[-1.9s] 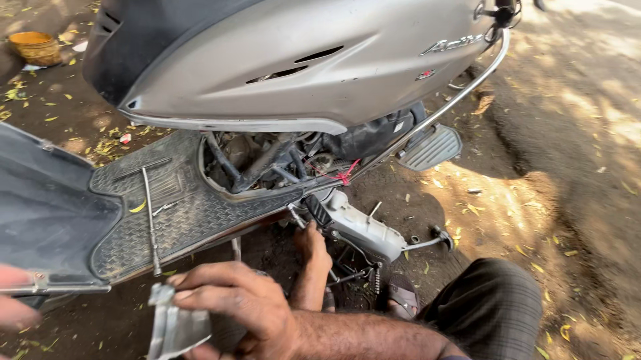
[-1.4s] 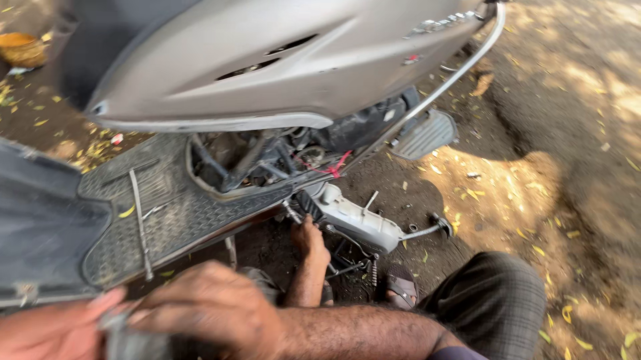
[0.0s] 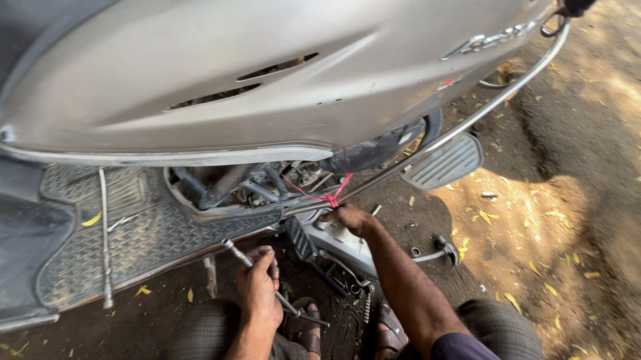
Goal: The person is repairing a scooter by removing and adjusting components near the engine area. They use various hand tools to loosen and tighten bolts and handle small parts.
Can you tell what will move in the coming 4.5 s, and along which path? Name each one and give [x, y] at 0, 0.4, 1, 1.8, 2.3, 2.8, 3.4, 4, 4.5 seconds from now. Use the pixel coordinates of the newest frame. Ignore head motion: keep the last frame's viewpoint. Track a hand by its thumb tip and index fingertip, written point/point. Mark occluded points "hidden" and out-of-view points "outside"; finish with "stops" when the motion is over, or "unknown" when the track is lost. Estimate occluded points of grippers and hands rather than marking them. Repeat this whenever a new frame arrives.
small round metal cap: hidden hidden hidden hidden hidden hidden hidden [254, 301] outside
left hand: [270, 253]/[270, 251] [267, 256]/[267, 255] [273, 257]/[273, 255] [282, 259]/[281, 257] [285, 269]/[287, 273] unknown
right hand: [321, 220]/[316, 220] [318, 217]/[319, 214] [318, 218]/[319, 215] [353, 212]/[357, 208] [346, 207]/[350, 193] [350, 206]/[354, 197] [499, 244]/[502, 244] outside outside

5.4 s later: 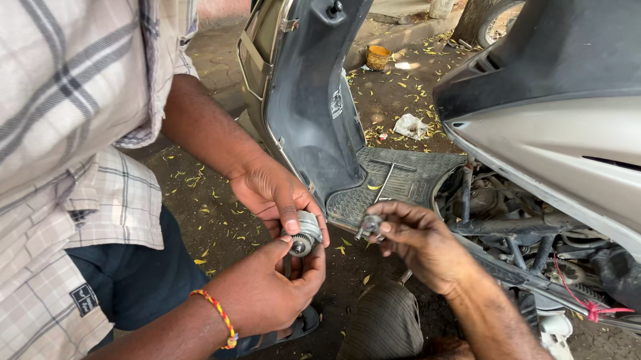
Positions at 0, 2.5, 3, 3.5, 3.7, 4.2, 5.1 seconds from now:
T-handle socket wrench: hidden [502, 337] outside outside outside outside outside
small round metal cap: [371, 227] [251, 213] hidden hidden hidden hidden hidden
left hand: [286, 235]/[314, 244] [509, 315]/[505, 323] [487, 327]/[484, 336] [469, 318]/[468, 325] [463, 313]/[464, 319] [458, 320]/[465, 321] [466, 331]/[465, 329]

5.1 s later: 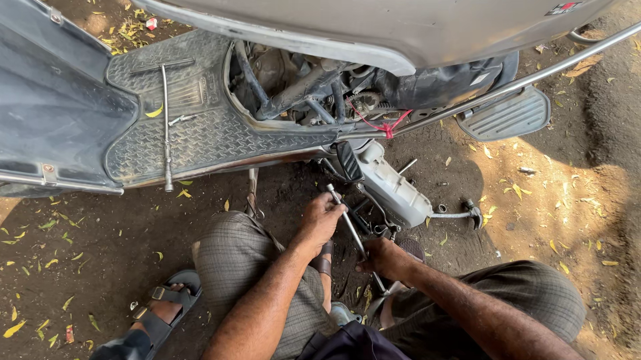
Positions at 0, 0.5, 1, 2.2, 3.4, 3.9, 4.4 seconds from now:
T-handle socket wrench: [358, 240] [366, 252] [355, 276] [351, 274] [354, 245] stops
left hand: [344, 207]/[343, 204] [341, 210]/[335, 203] [341, 264]/[330, 255] [377, 209]/[365, 196] [369, 132]/[368, 132] [373, 136]/[375, 130] [387, 170]/[385, 154]
right hand: [358, 268]/[362, 262] [361, 264]/[361, 263] [348, 267]/[354, 270] [344, 257]/[345, 249] [380, 140]/[374, 131] [383, 138]/[377, 137] [383, 131]/[383, 136]

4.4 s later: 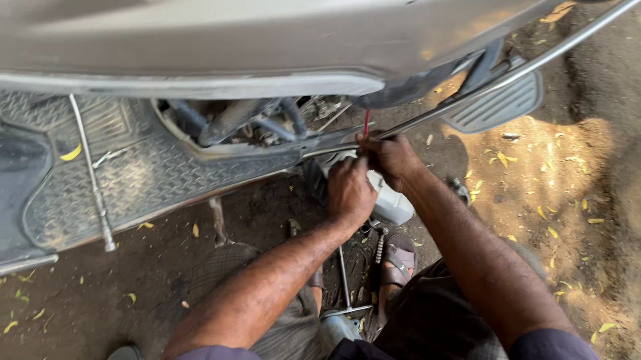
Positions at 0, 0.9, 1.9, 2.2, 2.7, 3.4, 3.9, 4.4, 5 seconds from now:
silver transmission cover with kick lever: [386, 197] [386, 197] [386, 197] [386, 197] [386, 197] [386, 197] [386, 197] [348, 184] [353, 180]
red tie cord: [366, 132] [397, 126] [440, 131] [445, 112] [382, 130] [353, 139] stops
left hand: [370, 182]/[365, 161] [361, 150]/[359, 152] [410, 140]/[411, 143] [425, 123]/[429, 123] [356, 139]/[358, 138] [349, 144]/[340, 121] [369, 221]/[355, 219] [374, 222]/[359, 218] [371, 216]/[360, 214]
right hand: [361, 136]/[361, 142] [406, 124]/[402, 119] [440, 132]/[435, 135] [437, 141]/[433, 143] [428, 160]/[424, 163] [463, 182]/[464, 167] [475, 187]/[477, 167] [364, 193]/[377, 162] [365, 190]/[375, 174]

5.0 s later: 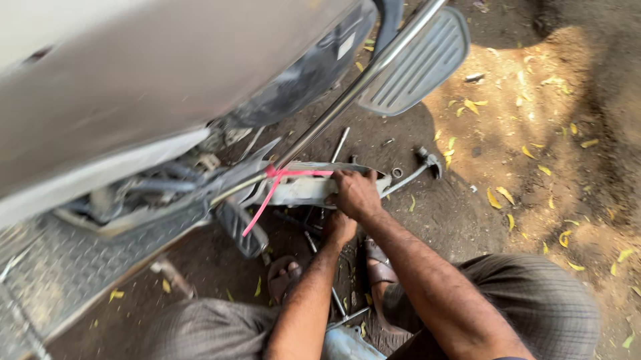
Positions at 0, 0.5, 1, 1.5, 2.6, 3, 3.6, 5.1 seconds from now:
silver transmission cover with kick lever: [319, 187] [315, 179] [316, 178] [342, 179] [343, 176] [338, 172] [334, 177] [316, 201]
left hand: [356, 212]/[346, 211] [360, 198]/[348, 201] [360, 198]/[348, 211] [369, 209]/[357, 209] [366, 211]/[354, 203] [365, 208]/[353, 201] [363, 206]/[351, 200] [360, 224]/[350, 230]
right hand: [327, 201]/[335, 178] [330, 186]/[336, 161] [365, 154]/[379, 153] [286, 146]/[280, 161] [285, 149]/[277, 145] [281, 150]/[272, 143] [281, 152]/[278, 147] [289, 180]/[284, 166]

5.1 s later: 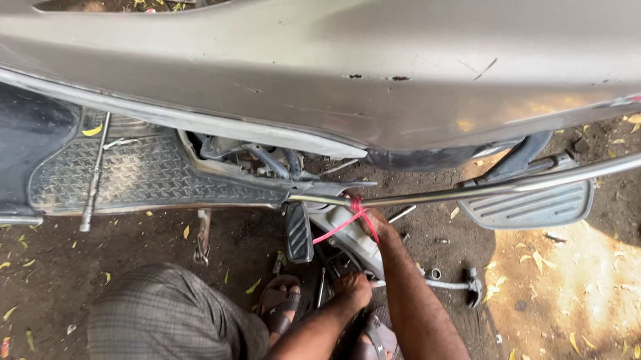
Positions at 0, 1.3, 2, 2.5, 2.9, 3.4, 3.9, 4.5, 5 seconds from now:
silver transmission cover with kick lever: [353, 238] [353, 236] [359, 242] [371, 237] [376, 230] [372, 223] stops
left hand: [377, 283]/[363, 282] [372, 279]/[361, 279] [376, 287]/[363, 288] [389, 285]/[375, 274] [387, 286]/[375, 270] [409, 358]/[403, 333] outside outside outside
right hand: [346, 207]/[347, 193] [342, 205]/[347, 192] [338, 200]/[339, 193] [338, 197]/[342, 191] [346, 190]/[343, 185] [396, 190]/[404, 183] [530, 330]/[532, 323] outside [435, 351]/[442, 318]

